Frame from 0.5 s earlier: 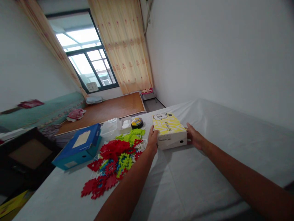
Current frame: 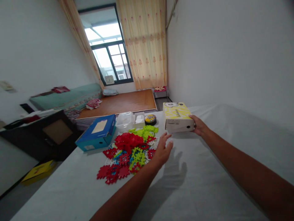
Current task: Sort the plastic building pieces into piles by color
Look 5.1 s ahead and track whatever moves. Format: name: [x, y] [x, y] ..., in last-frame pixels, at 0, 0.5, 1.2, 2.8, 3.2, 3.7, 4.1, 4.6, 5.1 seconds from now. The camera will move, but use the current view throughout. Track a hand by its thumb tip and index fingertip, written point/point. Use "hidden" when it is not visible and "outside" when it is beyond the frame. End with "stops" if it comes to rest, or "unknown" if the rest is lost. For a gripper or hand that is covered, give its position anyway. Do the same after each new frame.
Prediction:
yellow shoebox base: [179, 124] [163, 111] stops
yellow shoebox lid: [177, 112] [165, 110] stops
turquoise shoebox base: [95, 142] [95, 142] [95, 142] [95, 143] [93, 134] [115, 122] [124, 120] [125, 112] [128, 110]
blue shoebox lid: [98, 128] [98, 128] [98, 128] [142, 120] [168, 124] [170, 128] stops
pile of colorful building pieces: [129, 153] [129, 153] [135, 156] [136, 159] stops
bunch of gray building pieces: hidden hidden hidden [97, 141] [96, 136] [113, 126] [124, 127] [130, 144] [135, 151]
left hand: [172, 143]/[172, 136] [133, 167]/[139, 162] [122, 150]/[125, 142] [78, 149]/[78, 150] [71, 145]/[73, 143] [95, 133]/[95, 127] [105, 132]/[108, 126] [107, 127]/[109, 121] [106, 125]/[109, 119]

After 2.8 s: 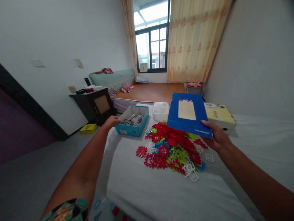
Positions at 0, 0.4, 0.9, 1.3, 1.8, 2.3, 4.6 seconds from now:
turquoise shoebox base: [133, 121] [135, 112] [158, 107] [167, 107] [171, 99] [177, 98] [252, 126]
blue shoebox lid: [188, 113] [222, 127] [224, 132] [224, 133] [224, 133] [225, 133] [250, 111]
bunch of gray building pieces: [134, 120] [135, 115] [154, 111] [164, 115] [167, 133] [171, 142] [171, 142]
left hand: [122, 121]/[121, 122] [120, 116]/[120, 115] [142, 113]/[141, 107] [152, 114]/[153, 109] [155, 110]/[156, 105] [159, 108]/[161, 102] [172, 157]/[179, 151]
right hand: [200, 123]/[198, 117] [237, 141]/[236, 135] [241, 148]/[238, 142] [242, 148]/[236, 141] [240, 148]/[235, 139] [242, 148]/[236, 140] [280, 110]/[275, 110]

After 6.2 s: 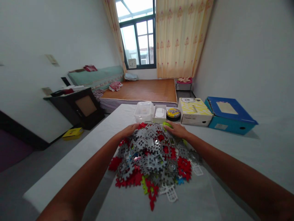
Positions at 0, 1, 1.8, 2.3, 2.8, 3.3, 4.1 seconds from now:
pile of colorful building pieces: [153, 158] [156, 150] [163, 156] [181, 160] [185, 162] stops
bunch of gray building pieces: [152, 153] [137, 151] [155, 153] [174, 163] [184, 162] [182, 164] [182, 164]
left hand: [140, 124]/[142, 126] [124, 131]/[129, 133] [155, 131]/[155, 133] [192, 137]/[188, 131] [163, 120]/[163, 118] [144, 127]/[144, 126] [125, 151]/[126, 147]
right hand: [164, 127]/[166, 122] [140, 192]/[131, 186] [181, 166]/[177, 148] [215, 155]/[212, 142] [240, 151]/[233, 140] [232, 152]/[227, 143] [251, 149]/[249, 150]

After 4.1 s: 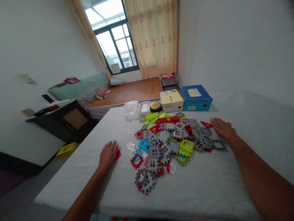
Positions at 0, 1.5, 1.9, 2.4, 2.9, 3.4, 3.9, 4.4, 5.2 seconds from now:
pile of colorful building pieces: [170, 142] [169, 139] [165, 140] [162, 143] stops
bunch of gray building pieces: [169, 144] [177, 136] [168, 137] [164, 140] stops
gray building piece: hidden hidden hidden hidden [183, 134] [197, 111] [209, 110] [190, 126] [210, 117]
left hand: [119, 144]/[120, 142] [168, 171]/[171, 151] [160, 140]/[163, 131] [138, 129]/[140, 127] [139, 130]/[141, 129] [139, 130]/[140, 129] [139, 131]/[141, 129] stops
right hand: [210, 119]/[212, 120] [190, 126]/[189, 122] [179, 131]/[176, 123] [194, 122]/[191, 121] [180, 141]/[177, 133] [193, 114]/[190, 114] [207, 112]/[205, 110] [191, 132]/[187, 126] [210, 117]/[212, 114]

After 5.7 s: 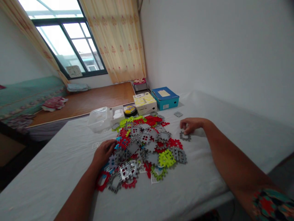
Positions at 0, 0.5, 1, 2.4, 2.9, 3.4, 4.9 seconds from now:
gray open-frame building piece: [185, 136] [181, 116] [178, 114] [176, 114] stops
gray square building piece: hidden hidden hidden hidden [159, 132] [168, 117] [178, 115]
left hand: [115, 145]/[117, 143] [115, 145]/[117, 143] [115, 145]/[117, 143] [113, 141]/[116, 138] [117, 143]/[118, 139] [113, 140]/[110, 136] [113, 141]/[110, 136]
right hand: [185, 135]/[182, 130] [182, 115]/[183, 113] [184, 117]/[183, 116] [177, 114]/[179, 109] [157, 139]/[153, 131] [169, 116]/[170, 116] [176, 115]/[176, 112]

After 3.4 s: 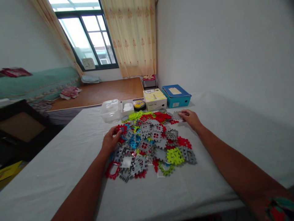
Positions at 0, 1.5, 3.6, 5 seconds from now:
gray square building piece: [177, 115] [188, 114] [194, 113] [194, 113]
left hand: [122, 131]/[120, 127] [122, 132]/[120, 127] [137, 139]/[139, 134] [137, 141]/[141, 138]
right hand: [179, 114]/[180, 114] [186, 114]/[186, 111] [215, 113]/[214, 110] [182, 112]/[182, 112]

